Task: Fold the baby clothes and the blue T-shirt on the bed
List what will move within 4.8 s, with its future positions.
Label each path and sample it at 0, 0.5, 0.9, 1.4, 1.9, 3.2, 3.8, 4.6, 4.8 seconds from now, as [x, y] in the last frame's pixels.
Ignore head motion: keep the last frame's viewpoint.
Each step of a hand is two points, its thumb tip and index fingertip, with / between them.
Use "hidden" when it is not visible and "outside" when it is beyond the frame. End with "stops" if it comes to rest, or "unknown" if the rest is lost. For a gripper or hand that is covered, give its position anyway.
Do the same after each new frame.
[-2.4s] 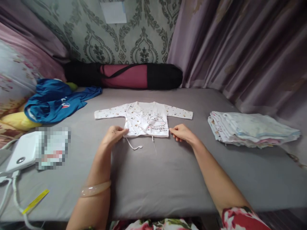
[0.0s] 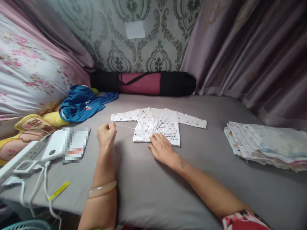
right hand: [150, 145]/[150, 143] [154, 138]/[153, 141] [155, 113]/[156, 114] [156, 112]/[155, 112] [142, 119]/[144, 113] [159, 114]/[157, 113] [156, 142]/[156, 132] [164, 141]/[160, 133] [163, 143]/[156, 138]

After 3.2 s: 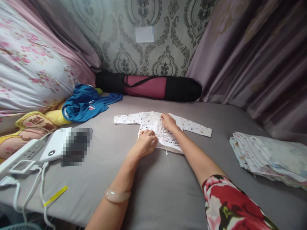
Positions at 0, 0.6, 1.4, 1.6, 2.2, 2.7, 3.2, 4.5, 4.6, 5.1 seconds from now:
left hand: [157, 142]/[158, 144] [155, 143]/[158, 139] [128, 151]/[133, 144] [100, 151]/[101, 145] [90, 150]/[85, 146] [125, 143]/[124, 140] [141, 139]/[139, 141] [168, 129]/[171, 125] [168, 128]/[170, 125] [168, 129]/[166, 123]
right hand: [163, 119]/[160, 118] [159, 149]/[159, 138] [168, 148]/[163, 139] [167, 150]/[160, 144] [169, 142]/[167, 136] [158, 145]/[158, 135] [151, 152]/[152, 139] [168, 139]/[168, 130] [170, 138]/[169, 130] [173, 135]/[172, 128]

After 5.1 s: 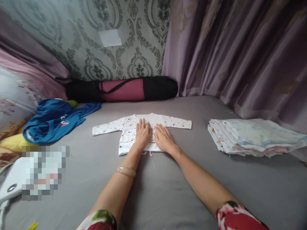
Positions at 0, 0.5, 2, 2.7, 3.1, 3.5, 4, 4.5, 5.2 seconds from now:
left hand: [151, 129]/[149, 123] [150, 129]/[144, 122] [150, 130]/[145, 122] [151, 129]/[145, 123] [151, 129]/[145, 123] [152, 129]/[145, 124] [163, 122]/[165, 118] [166, 126]/[164, 117] [163, 124]/[164, 117]
right hand: [156, 134]/[155, 127] [150, 119]/[150, 121] [136, 113]/[141, 109] [174, 112]/[174, 110] [189, 122]/[189, 121] [189, 124]/[189, 122] [183, 119]/[184, 117] [185, 112]/[184, 112] [163, 109]/[162, 109]

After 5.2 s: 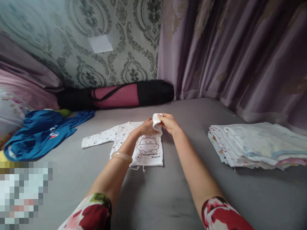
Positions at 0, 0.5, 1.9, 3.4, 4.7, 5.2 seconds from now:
left hand: [158, 132]/[159, 124] [138, 120]/[141, 124] [132, 129]/[133, 122] [133, 131]/[137, 126] [135, 132]/[137, 129] [115, 139]/[116, 134]
right hand: [157, 116]/[155, 117] [143, 124]/[141, 121] [149, 129]/[154, 122] [137, 133]/[139, 126] [148, 128]/[152, 122] [147, 135]/[150, 127]

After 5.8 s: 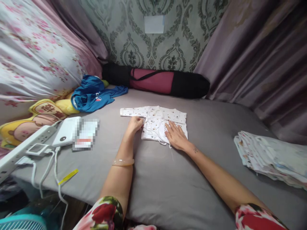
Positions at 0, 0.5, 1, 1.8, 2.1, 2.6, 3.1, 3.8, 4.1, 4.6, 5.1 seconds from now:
right hand: [166, 132]/[166, 125] [158, 123]/[153, 119] [152, 122]/[145, 120] [146, 112]/[147, 111] [146, 115]/[147, 108] [143, 118]/[147, 106] [155, 104]/[154, 104] [164, 104]/[161, 106] [164, 109]/[163, 108] [169, 111]/[167, 110] [175, 109]/[174, 107]

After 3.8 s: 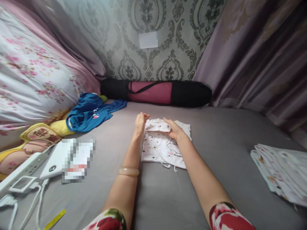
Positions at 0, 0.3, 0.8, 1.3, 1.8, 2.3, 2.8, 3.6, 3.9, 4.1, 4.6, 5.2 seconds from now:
left hand: [143, 114]/[148, 116] [145, 123]/[147, 119] [151, 129]/[152, 120] [152, 127]/[153, 121] [158, 129]/[155, 123] [159, 129]/[155, 123] [158, 128]/[154, 122] [147, 123]/[147, 119] [144, 124]/[145, 119] [143, 124]/[145, 119] [143, 126]/[145, 119] [160, 131]/[159, 125]
right hand: [163, 118]/[161, 120] [164, 124]/[163, 122] [170, 124]/[168, 123] [177, 123]/[176, 120] [160, 129]/[159, 123] [164, 127]/[167, 122] [173, 124]/[178, 120] [161, 129]/[165, 123] [156, 128]/[160, 121] [153, 130]/[157, 123] [145, 126]/[147, 121] [168, 131]/[168, 125]

